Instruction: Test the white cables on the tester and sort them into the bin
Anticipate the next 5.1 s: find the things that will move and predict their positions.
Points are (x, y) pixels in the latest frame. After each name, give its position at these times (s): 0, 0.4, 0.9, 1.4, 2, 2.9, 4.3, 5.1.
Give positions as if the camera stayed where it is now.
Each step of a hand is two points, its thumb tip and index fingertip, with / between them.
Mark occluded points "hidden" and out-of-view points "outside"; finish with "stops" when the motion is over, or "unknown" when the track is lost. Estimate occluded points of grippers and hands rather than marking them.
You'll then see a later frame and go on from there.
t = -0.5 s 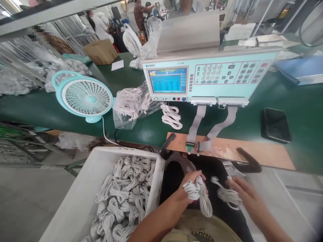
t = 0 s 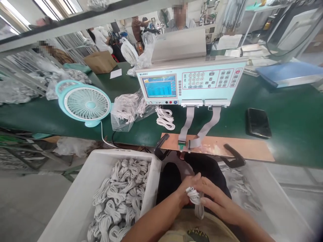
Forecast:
coiled white cable: (195, 200) (188, 223) (196, 183) (190, 173) (189, 169) (188, 165) (187, 163) (187, 162)
left hand: (201, 172)/(201, 185) (215, 190)/(207, 197) (187, 168)/(186, 175) (187, 164)/(187, 165) (182, 168)/(185, 164) (182, 158)/(183, 165) (181, 152)/(185, 156) (182, 150)/(182, 157)
right hand: (199, 199)/(189, 189) (192, 219)/(192, 220) (193, 169)/(196, 178) (189, 161)/(191, 166) (187, 155)/(188, 160) (186, 154)/(188, 158) (187, 154)/(186, 156) (187, 155)/(187, 154)

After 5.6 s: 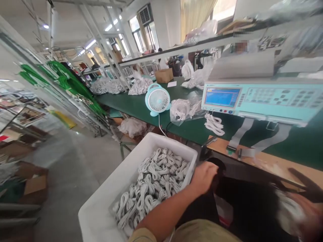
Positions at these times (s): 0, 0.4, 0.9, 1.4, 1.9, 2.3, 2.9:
left hand: (213, 167)/(216, 169) (173, 163)/(176, 159) (174, 165)/(175, 162) stops

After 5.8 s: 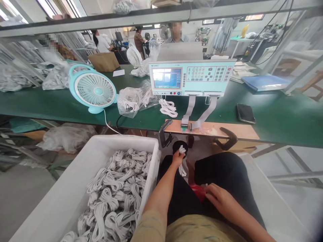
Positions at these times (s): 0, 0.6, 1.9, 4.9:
coiled white cable: (182, 152) (198, 166) (193, 145) (193, 145)
coiled white cable: (183, 169) (184, 186) (182, 160) (183, 160)
left hand: (185, 153)/(183, 151) (202, 169)/(203, 163) (190, 140)/(191, 138) (189, 133)/(189, 142)
right hand: (207, 192)/(205, 194) (201, 159)/(201, 166) (192, 137)/(192, 140) (192, 134)/(191, 140)

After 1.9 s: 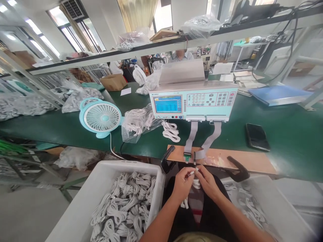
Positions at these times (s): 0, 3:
left hand: (193, 176)/(194, 172) (191, 167)/(193, 175)

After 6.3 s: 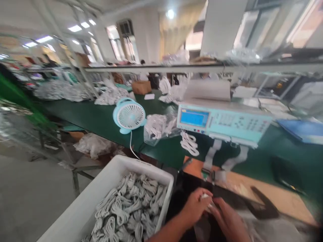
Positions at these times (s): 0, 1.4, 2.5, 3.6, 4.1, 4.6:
coiled white cable: (206, 200) (209, 208) (215, 204) hidden (212, 199) (212, 199)
left hand: (213, 202)/(214, 201) (211, 204)/(207, 204) (210, 189)/(208, 197) (158, 182)/(160, 180) (167, 194)/(165, 189) (183, 193)/(180, 186)
right hand: (212, 206)/(211, 202) (215, 210)/(213, 205) (215, 187)/(213, 193) unknown

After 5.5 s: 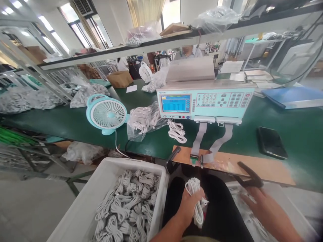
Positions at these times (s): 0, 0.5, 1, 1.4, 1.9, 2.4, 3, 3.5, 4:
coiled white cable: (199, 210) (200, 211) (199, 197) (199, 190) (201, 187) (199, 184) stops
coiled white cable: (194, 192) (190, 193) (191, 190) (187, 180) (188, 180) (186, 175) (185, 173) stops
left hand: (203, 190)/(203, 196) (191, 185)/(195, 190) (197, 193)/(196, 192) (196, 178)/(194, 179) (198, 176)/(195, 178) (194, 172)/(192, 176) (194, 168)/(191, 168) stops
right hand: (238, 193)/(239, 193) (204, 202)/(204, 203) (205, 195)/(203, 197) (203, 175)/(201, 180) (203, 172)/(200, 176) (201, 170)/(199, 174) stops

